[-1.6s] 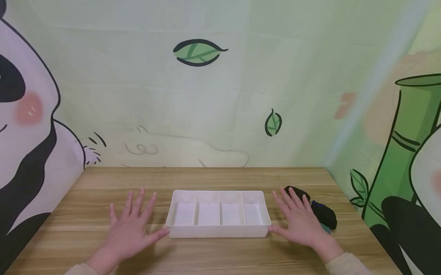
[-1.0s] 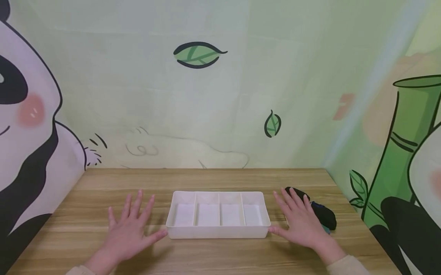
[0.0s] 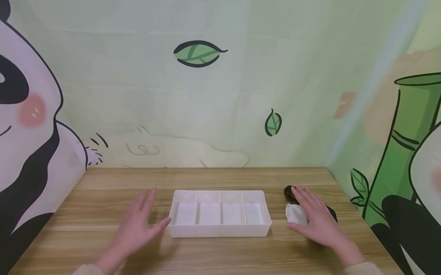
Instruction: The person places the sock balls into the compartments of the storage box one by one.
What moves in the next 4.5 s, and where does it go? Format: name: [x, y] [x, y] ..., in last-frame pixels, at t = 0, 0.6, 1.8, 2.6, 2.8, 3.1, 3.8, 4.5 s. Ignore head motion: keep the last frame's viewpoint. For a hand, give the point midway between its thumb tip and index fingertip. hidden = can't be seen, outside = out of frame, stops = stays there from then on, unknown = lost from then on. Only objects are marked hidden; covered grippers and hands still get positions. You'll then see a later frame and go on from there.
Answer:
left hand: [165, 197] [166, 196] [174, 199] stops
right hand: [280, 200] [286, 205] [286, 209] [281, 211] [281, 211] [280, 210] [280, 209] [279, 202]

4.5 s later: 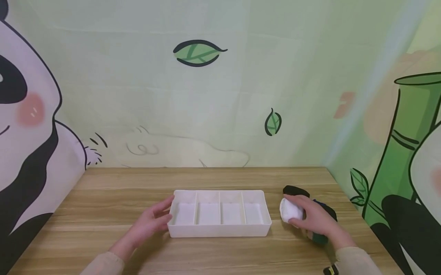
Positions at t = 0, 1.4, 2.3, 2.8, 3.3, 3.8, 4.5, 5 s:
white sock ball: [291, 210] [266, 198] [258, 203] [257, 204] [253, 213] stops
right hand: [279, 202] [256, 192] [249, 197] [248, 198] [251, 196] [264, 200] [285, 203] [296, 209]

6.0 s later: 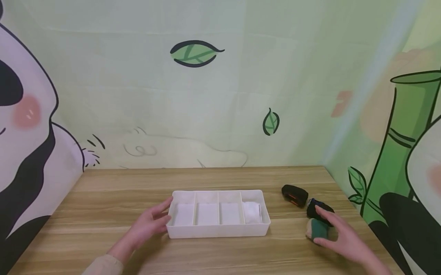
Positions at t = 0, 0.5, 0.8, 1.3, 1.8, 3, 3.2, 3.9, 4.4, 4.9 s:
teal and beige sock ball: [318, 230] [318, 230] [317, 230] [315, 231] [315, 233] [301, 221] [300, 218] [285, 206] [274, 204] [261, 204]
right hand: [303, 215] [303, 219] [302, 221] [299, 223] [299, 224] [288, 214] [287, 211] [274, 202] [263, 199] [253, 199]

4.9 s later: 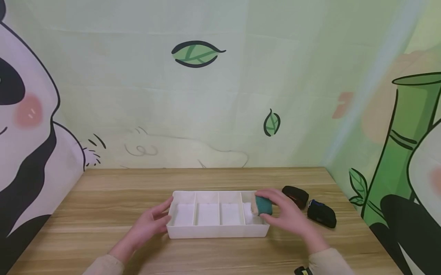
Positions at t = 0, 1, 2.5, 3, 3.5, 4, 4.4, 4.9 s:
teal and beige sock ball: [262, 205] [241, 208] [232, 205] [232, 215] stops
right hand: [253, 200] [234, 203] [225, 200] [229, 199] [245, 198] [264, 195] [282, 193] [298, 191]

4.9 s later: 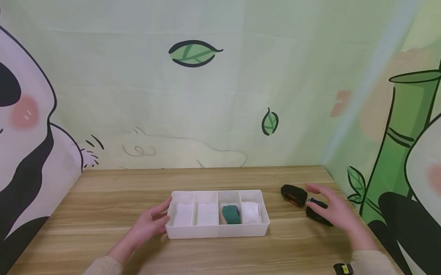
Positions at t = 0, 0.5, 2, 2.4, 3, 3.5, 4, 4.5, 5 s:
black sock ball with blue trim: [318, 213] [318, 213] [319, 211] [317, 213] [313, 216] [306, 210] [292, 202] [274, 196] [255, 198]
right hand: [296, 190] [307, 191] [304, 203] [302, 204] [299, 205] [292, 198] [280, 191] [264, 185] [246, 188]

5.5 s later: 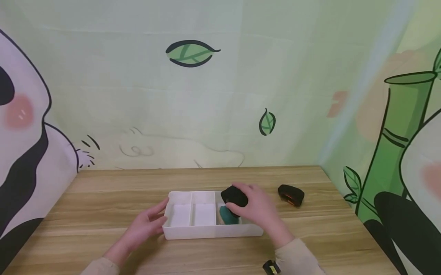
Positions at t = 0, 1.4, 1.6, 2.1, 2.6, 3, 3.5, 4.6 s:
black sock ball with blue trim: [234, 199] [205, 202] [205, 202] [202, 203] [203, 214] stops
right hand: [226, 190] [202, 190] [201, 190] [200, 191] [199, 196] [205, 195] [220, 195] [252, 200]

